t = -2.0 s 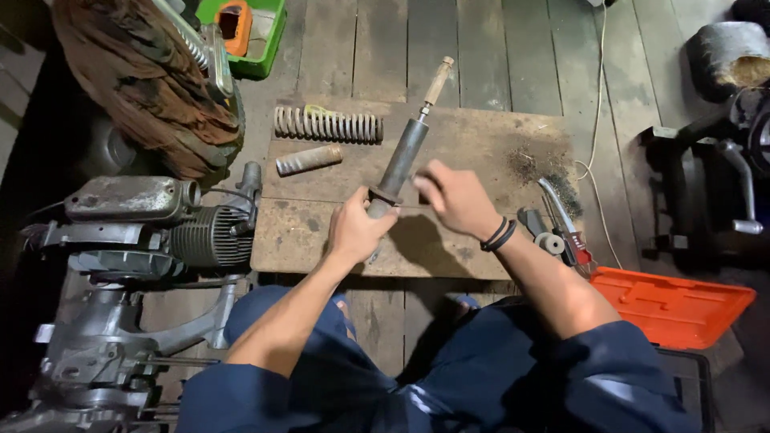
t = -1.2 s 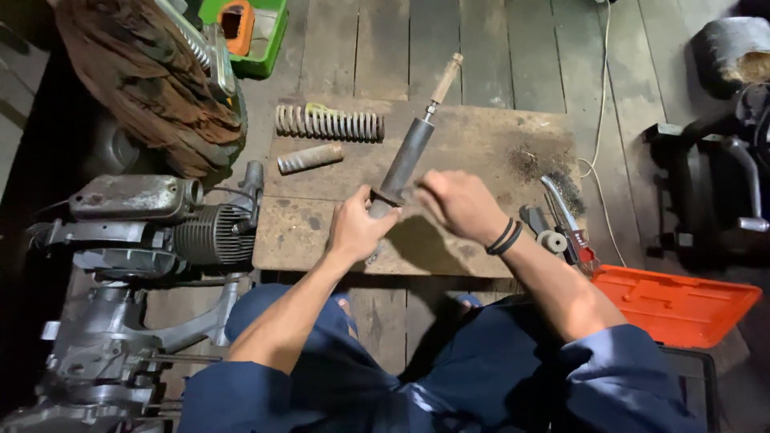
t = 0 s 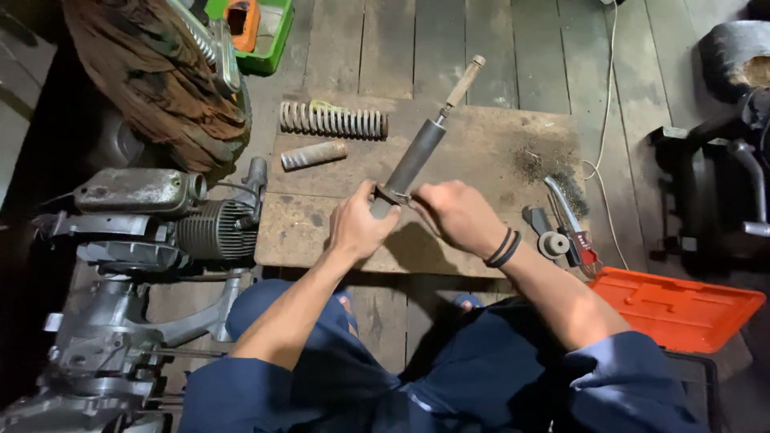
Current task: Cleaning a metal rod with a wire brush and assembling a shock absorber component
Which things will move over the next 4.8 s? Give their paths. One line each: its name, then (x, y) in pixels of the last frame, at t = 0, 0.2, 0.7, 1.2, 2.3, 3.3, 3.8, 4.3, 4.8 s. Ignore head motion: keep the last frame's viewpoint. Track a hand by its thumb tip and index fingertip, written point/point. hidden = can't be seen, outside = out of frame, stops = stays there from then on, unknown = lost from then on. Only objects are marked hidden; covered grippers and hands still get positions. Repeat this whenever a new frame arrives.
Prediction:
shock absorber damper with rod: (420, 150) (419, 143) (408, 151) (425, 170) (424, 162) (403, 144) (407, 148) (409, 152) (420, 153)
small thin wire brush: (405, 198) (413, 191) (404, 201) (416, 201) (404, 203) (417, 193) (420, 193) (417, 193) (409, 203)
right hand: (414, 206)/(427, 204) (424, 197)/(437, 200) (416, 205)/(421, 198) (431, 197)/(434, 195) (423, 206)/(419, 203) (434, 194)/(435, 195) (437, 191)/(440, 194) (436, 194)/(435, 195) (418, 200)/(427, 205)

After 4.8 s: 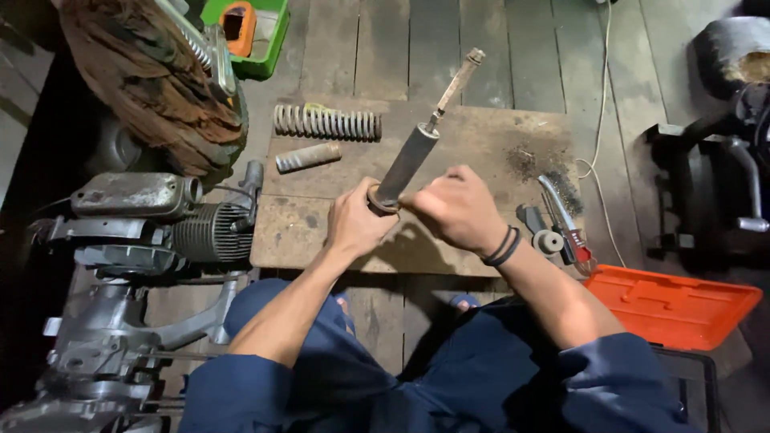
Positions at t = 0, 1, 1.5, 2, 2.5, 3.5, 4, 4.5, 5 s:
shock absorber damper with rod: (413, 154) (394, 143) (397, 147) (405, 150) (407, 155) (416, 167) (411, 166) (409, 165) (417, 172)
small thin wire brush: (401, 203) (400, 197) (392, 199) (406, 195) (410, 192) (402, 206) (411, 194) (418, 191) (399, 211)
right hand: (410, 200)/(419, 205) (413, 205)/(409, 203) (404, 205)/(403, 202) (418, 200)/(421, 205) (423, 193)/(434, 198) (416, 210)/(425, 207) (425, 197)/(427, 196) (438, 189)/(434, 187) (415, 213)/(414, 212)

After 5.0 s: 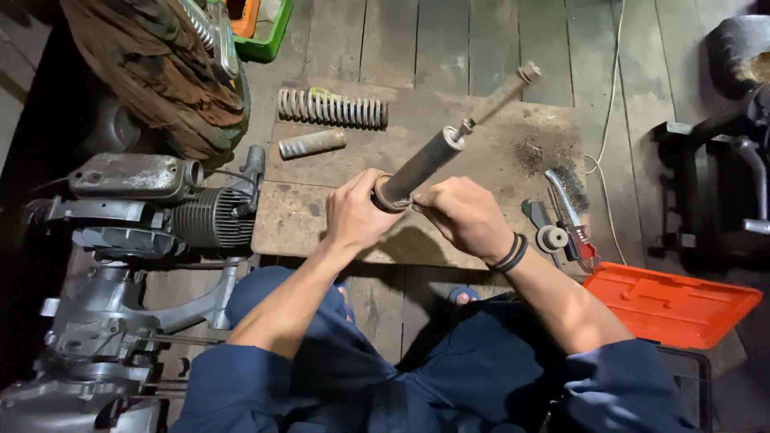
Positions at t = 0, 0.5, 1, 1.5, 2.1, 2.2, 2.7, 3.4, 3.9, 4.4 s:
shock absorber damper with rod: (426, 161) (417, 151) (427, 172) (414, 151) (407, 147) (410, 150) (421, 168) stops
small thin wire brush: (407, 201) (412, 191) (426, 192) (413, 195) (405, 193) (402, 191) (404, 200) (407, 202) (401, 196) (403, 203)
left hand: (405, 204)/(387, 185) (399, 205)/(382, 184) (401, 208)/(388, 188) (402, 204)/(385, 185) (400, 198)/(379, 174) (402, 199)/(379, 173) (389, 188)/(377, 176) (387, 187)/(374, 177) (393, 192)/(378, 176) (386, 187)/(376, 175)
right hand: (422, 203)/(422, 202) (429, 193)/(431, 194) (442, 192)/(438, 191) (426, 197)/(426, 199) (421, 195)/(419, 185) (418, 194)/(415, 187) (422, 207)/(425, 203) (426, 207)/(433, 217) (417, 205)/(416, 203) (416, 211)/(421, 214)

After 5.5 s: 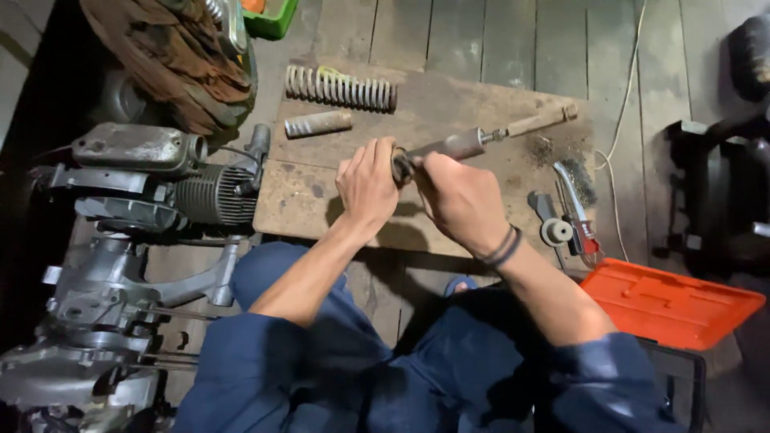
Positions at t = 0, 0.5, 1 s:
left hand: (397, 180)/(392, 148) (391, 167)/(392, 146) (392, 154)/(390, 154)
right hand: (420, 175)/(434, 183) (412, 193)/(424, 189) (413, 168)/(428, 172)

